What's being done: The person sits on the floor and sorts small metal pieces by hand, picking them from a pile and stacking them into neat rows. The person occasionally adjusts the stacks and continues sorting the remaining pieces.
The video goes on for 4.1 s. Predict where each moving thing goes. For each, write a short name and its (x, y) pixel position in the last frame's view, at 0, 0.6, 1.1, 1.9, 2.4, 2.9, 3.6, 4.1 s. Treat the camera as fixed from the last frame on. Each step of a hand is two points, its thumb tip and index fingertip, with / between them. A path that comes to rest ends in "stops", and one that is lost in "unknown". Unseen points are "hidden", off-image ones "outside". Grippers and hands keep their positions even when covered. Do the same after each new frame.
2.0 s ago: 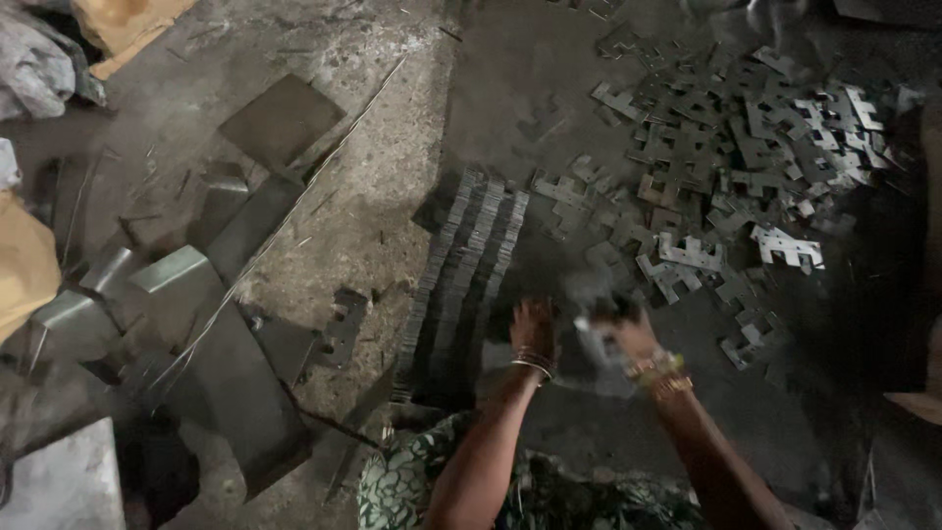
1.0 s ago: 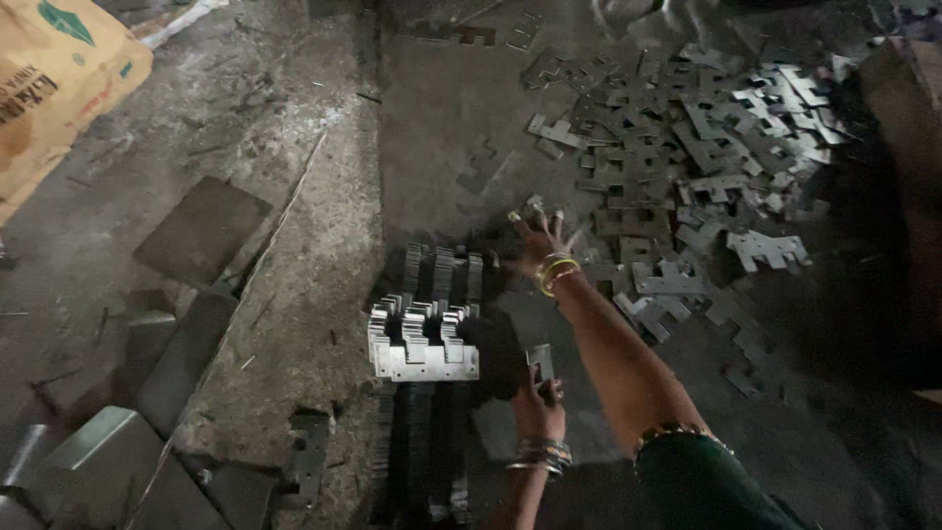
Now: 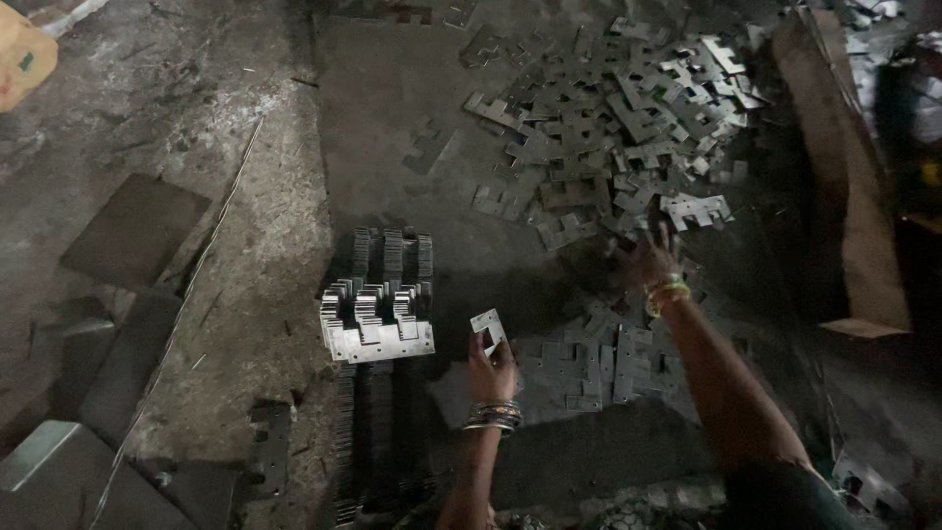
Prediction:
bunch of gray notched metal plates: (489, 333) (501, 343) (519, 353) (536, 365) (513, 347) (516, 352) (506, 349) (519, 349)
left hand: (502, 339)/(484, 326) (511, 333)/(494, 317) (535, 332)/(527, 321) (525, 324)/(532, 324) (503, 315)/(518, 309) (481, 316)/(523, 318) (463, 315)/(510, 318) (479, 312)/(505, 310)
right hand: (604, 257)/(635, 218) (632, 333)/(644, 311) (617, 346)/(622, 324) (613, 346)/(622, 316) (571, 358)/(590, 342) (597, 338)/(584, 309) (538, 363)/(535, 339) (568, 349)/(606, 319)

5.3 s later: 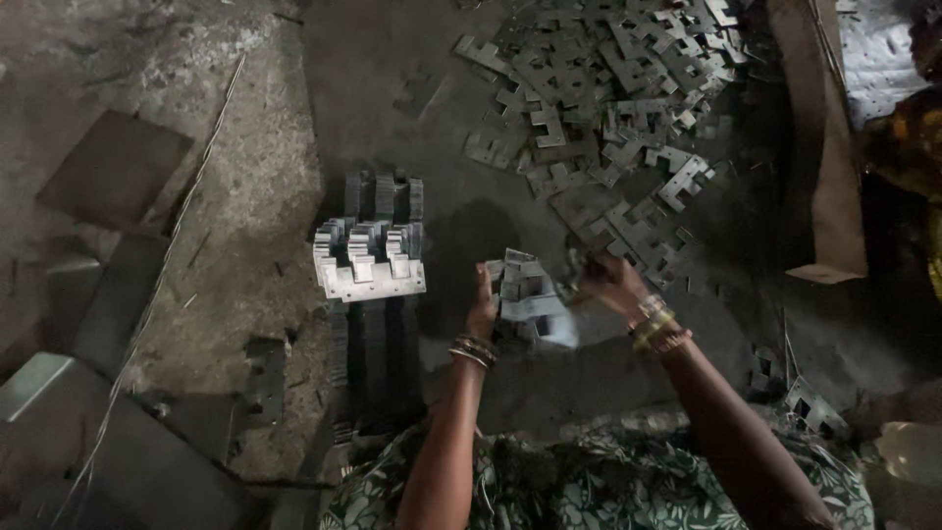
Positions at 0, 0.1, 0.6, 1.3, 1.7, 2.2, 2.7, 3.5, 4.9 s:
bunch of gray notched metal plates: (523, 294) (511, 294) (502, 295) (504, 293) (508, 298) (511, 297) (506, 296) (508, 297) (513, 302)
left hand: (476, 266)/(505, 268) (472, 271)/(480, 265) (466, 268)/(473, 257) (512, 283)/(496, 269) (473, 267)/(499, 263) (501, 274)/(509, 284) (476, 265)/(511, 272) (458, 269)/(462, 260) (469, 269)/(526, 280)
right hand: (570, 275)/(573, 263) (560, 238)/(565, 224) (553, 234)/(554, 239) (610, 249)/(612, 240) (594, 268)/(599, 252) (560, 282)/(574, 267) (551, 286)/(572, 272) (579, 248)/(585, 246) (660, 289)/(669, 259)

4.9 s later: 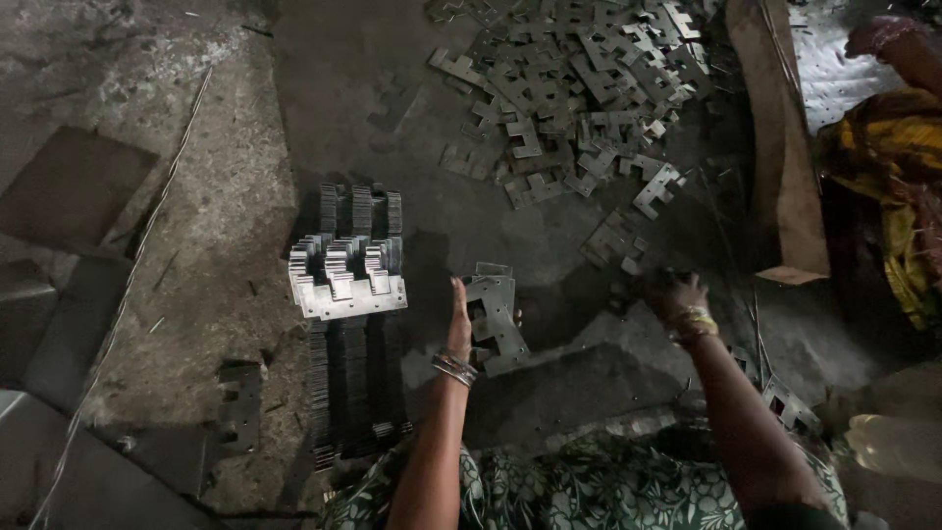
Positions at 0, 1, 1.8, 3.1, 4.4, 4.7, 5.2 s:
bunch of gray notched metal plates: (495, 312) (487, 310) (504, 312) (493, 313) (472, 314) (476, 313) (489, 308)
left hand: (449, 280)/(506, 290) (476, 285)/(494, 285) (468, 283)/(501, 285) (476, 296)/(491, 292) (425, 297)/(455, 290) (433, 293)/(440, 296) (443, 284)/(496, 286)
right hand: (637, 294)/(644, 264) (572, 298)/(560, 276) (568, 286)/(574, 257) (609, 292)/(604, 274) (532, 184)/(537, 172) (546, 185)/(533, 153) (581, 284)/(589, 280)

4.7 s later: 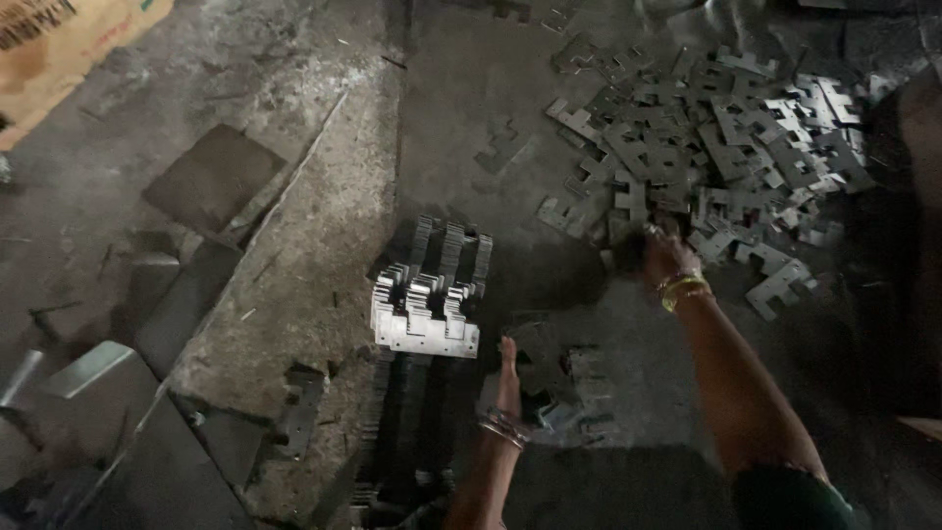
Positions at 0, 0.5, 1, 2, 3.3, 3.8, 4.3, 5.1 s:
bunch of gray notched metal plates: (542, 371) (560, 377) (558, 368) (555, 370) (578, 374) (634, 422) (590, 409) (601, 431)
left hand: (503, 340)/(507, 342) (517, 337)/(571, 351) (540, 342)/(559, 346) (529, 339)/(556, 345) (587, 355)/(604, 347) (591, 433)/(603, 406) (554, 370)/(552, 351) (551, 358)/(577, 342)
right hand: (648, 255)/(640, 219) (668, 371)/(677, 368) (630, 338)/(638, 329) (610, 369)/(626, 356) (610, 368)/(622, 339) (640, 415)/(641, 379) (600, 418)/(619, 370) (608, 439)/(640, 396)

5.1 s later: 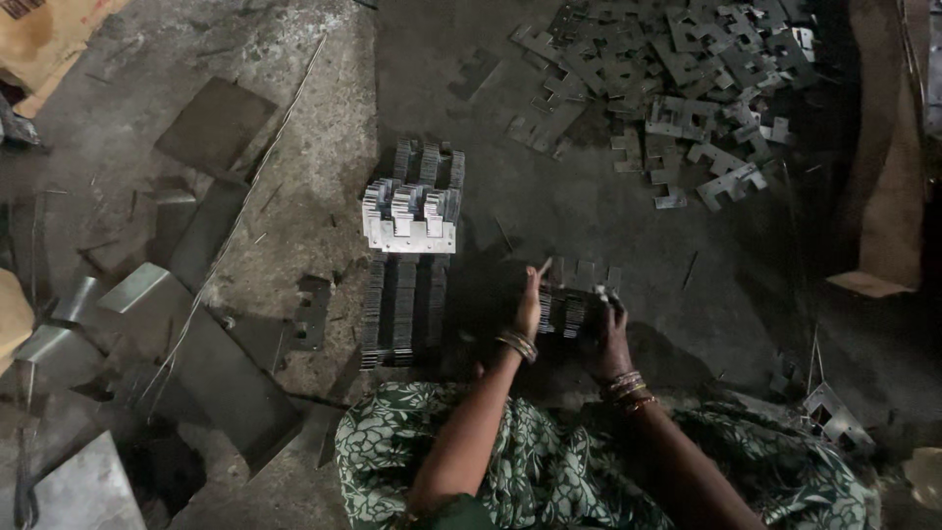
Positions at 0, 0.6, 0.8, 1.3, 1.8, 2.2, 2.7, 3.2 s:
bunch of gray notched metal plates: (571, 311) (570, 309) (566, 300) (402, 242) (406, 253) stops
left hand: (529, 261)/(554, 250) (557, 295)/(548, 267) (545, 295)/(544, 257) (405, 235)/(373, 204) (340, 243)/(298, 225) (381, 199)/(361, 159) (549, 210)/(540, 161) (597, 146)/(596, 111)
right hand: (582, 325)/(606, 282) (574, 325)/(580, 286) (563, 312)/(574, 275) (411, 264)/(409, 217) (928, 439)/outside outside (886, 430)/(908, 390) (804, 128)/(741, 72)

